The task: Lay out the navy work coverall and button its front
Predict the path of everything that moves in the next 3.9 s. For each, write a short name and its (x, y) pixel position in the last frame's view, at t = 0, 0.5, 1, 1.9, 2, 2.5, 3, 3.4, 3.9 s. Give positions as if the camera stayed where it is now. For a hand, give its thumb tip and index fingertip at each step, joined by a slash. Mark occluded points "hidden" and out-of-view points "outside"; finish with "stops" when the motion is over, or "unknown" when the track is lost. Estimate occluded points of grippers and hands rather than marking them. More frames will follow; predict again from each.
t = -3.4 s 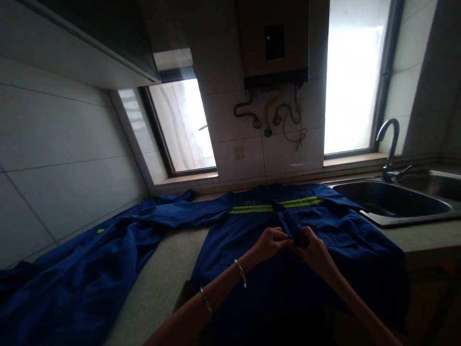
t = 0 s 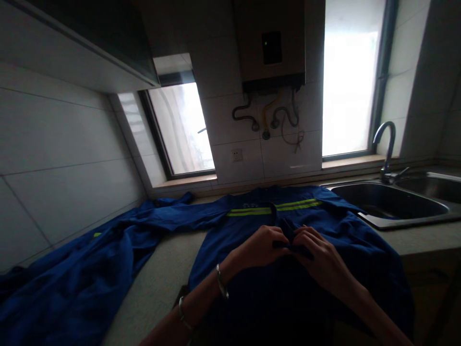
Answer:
left hand: (292, 254)/(292, 250) (286, 244)/(285, 245) (290, 251)/(287, 249) (285, 240)/(286, 241) (282, 238)/(285, 240) (284, 238)/(287, 239) (286, 254)/(287, 250) (292, 249)/(290, 244) (293, 249)/(291, 246)
right hand: (294, 250)/(293, 249) (295, 250)/(290, 242) (296, 250)/(292, 250) (295, 244)/(293, 238) (293, 243)/(294, 238) (294, 239)/(295, 245) (297, 250)/(292, 253) (294, 252)/(293, 246) (297, 251)/(294, 246)

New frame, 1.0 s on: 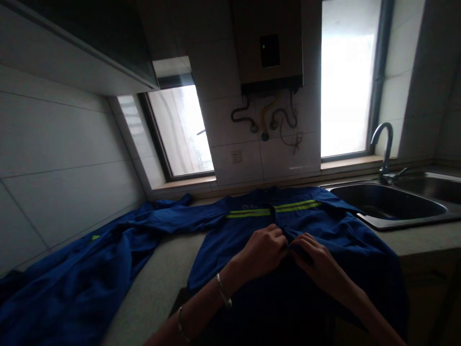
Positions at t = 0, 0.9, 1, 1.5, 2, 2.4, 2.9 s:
left hand: (289, 253)/(286, 250) (284, 241)/(285, 242) (281, 239)/(284, 241) (283, 240)/(286, 240) (285, 256)/(286, 251) (290, 250)/(289, 246) (291, 250)/(289, 247)
right hand: (295, 252)/(291, 251) (294, 245)/(292, 239) (292, 245)/(292, 239) (293, 240)/(294, 247) (296, 252)/(291, 254) (293, 253)/(292, 247) (296, 252)/(293, 248)

